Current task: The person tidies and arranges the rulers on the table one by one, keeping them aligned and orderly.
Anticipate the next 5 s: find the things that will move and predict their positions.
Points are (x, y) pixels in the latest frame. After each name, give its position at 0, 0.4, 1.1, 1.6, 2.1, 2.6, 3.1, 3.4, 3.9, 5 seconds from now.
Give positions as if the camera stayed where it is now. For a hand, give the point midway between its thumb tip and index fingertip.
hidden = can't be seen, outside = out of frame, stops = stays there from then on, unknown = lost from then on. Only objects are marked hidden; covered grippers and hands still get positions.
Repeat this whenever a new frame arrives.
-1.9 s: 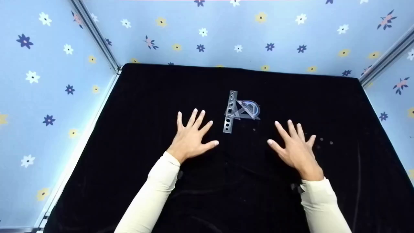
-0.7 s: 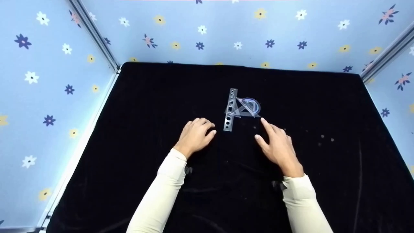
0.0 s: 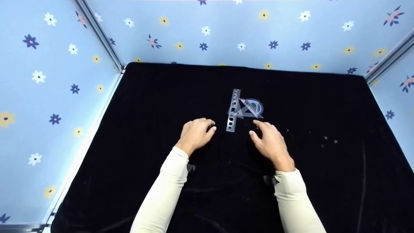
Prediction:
left hand: (209, 123) (211, 123) (213, 122) (215, 119) (220, 115) (225, 110) (227, 101) (228, 97) (230, 92) (222, 92)
right hand: (248, 123) (244, 124) (238, 124) (232, 126) (227, 132) (228, 133) stops

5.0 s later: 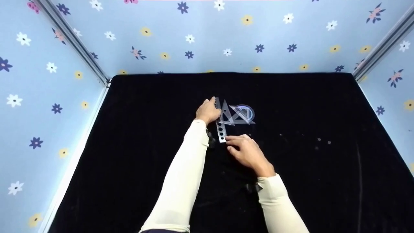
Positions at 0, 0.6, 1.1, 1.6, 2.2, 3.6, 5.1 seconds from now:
clear straight stencil ruler: (219, 120) (218, 120) (219, 120) (220, 120) (219, 121) (220, 123) (208, 129)
left hand: (211, 100) (210, 99) (208, 98) (206, 99) (205, 99) (205, 99) (191, 105)

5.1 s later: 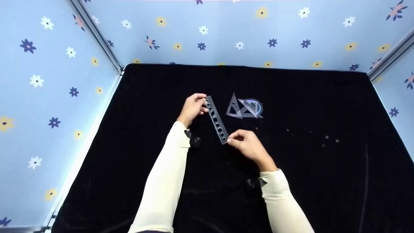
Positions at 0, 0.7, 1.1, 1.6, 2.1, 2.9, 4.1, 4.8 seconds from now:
clear straight stencil ruler: (216, 120) (224, 120) (225, 120) (221, 124) (214, 130) (209, 130) (205, 130) (212, 129)
left hand: (201, 96) (201, 98) (201, 98) (199, 100) (201, 103) (201, 108) (197, 108) (195, 107)
right hand: (224, 138) (214, 145) (211, 145) (210, 145) (208, 153) (202, 157) (196, 157) (197, 157)

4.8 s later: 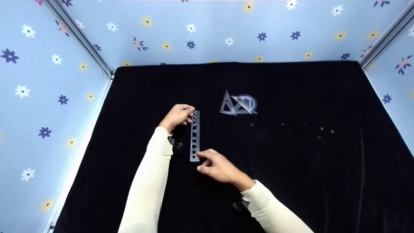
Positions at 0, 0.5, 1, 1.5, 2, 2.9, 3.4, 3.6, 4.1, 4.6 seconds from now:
clear straight stencil ruler: (195, 135) (190, 138) (186, 138) (184, 137) (189, 137) (186, 129) stops
left hand: (189, 107) (188, 107) (188, 106) (187, 107) (186, 107) (198, 105) (214, 106) (218, 107) (225, 106) (229, 108)
right hand: (193, 158) (193, 156) (190, 158) (190, 160) (194, 157) (215, 139) (225, 134) (227, 132) (236, 125) (243, 118)

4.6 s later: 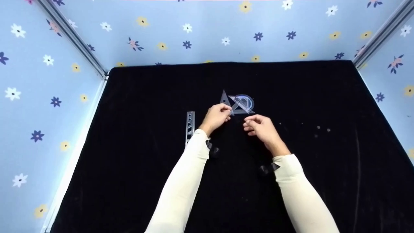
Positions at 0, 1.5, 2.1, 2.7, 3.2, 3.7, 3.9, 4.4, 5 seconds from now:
narrow clear 30-60 set square: (225, 104) (226, 106) (226, 107) (226, 107) (228, 112) (231, 116) (232, 117) (234, 119) (234, 123)
left hand: (226, 108) (217, 104) (216, 110) (216, 112) (216, 114) (220, 116) (222, 117) (223, 119) (224, 115)
right hand: (241, 118) (235, 114) (236, 114) (235, 115) (236, 116) (238, 119) (240, 121) (241, 126) (244, 126)

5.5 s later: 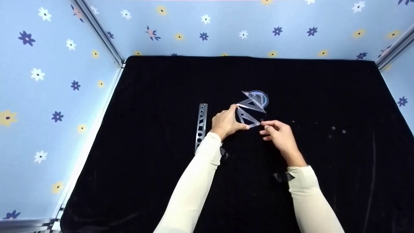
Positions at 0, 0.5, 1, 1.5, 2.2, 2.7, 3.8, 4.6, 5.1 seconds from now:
left hand: (238, 114) (237, 111) (230, 106) (230, 106) (226, 107) stops

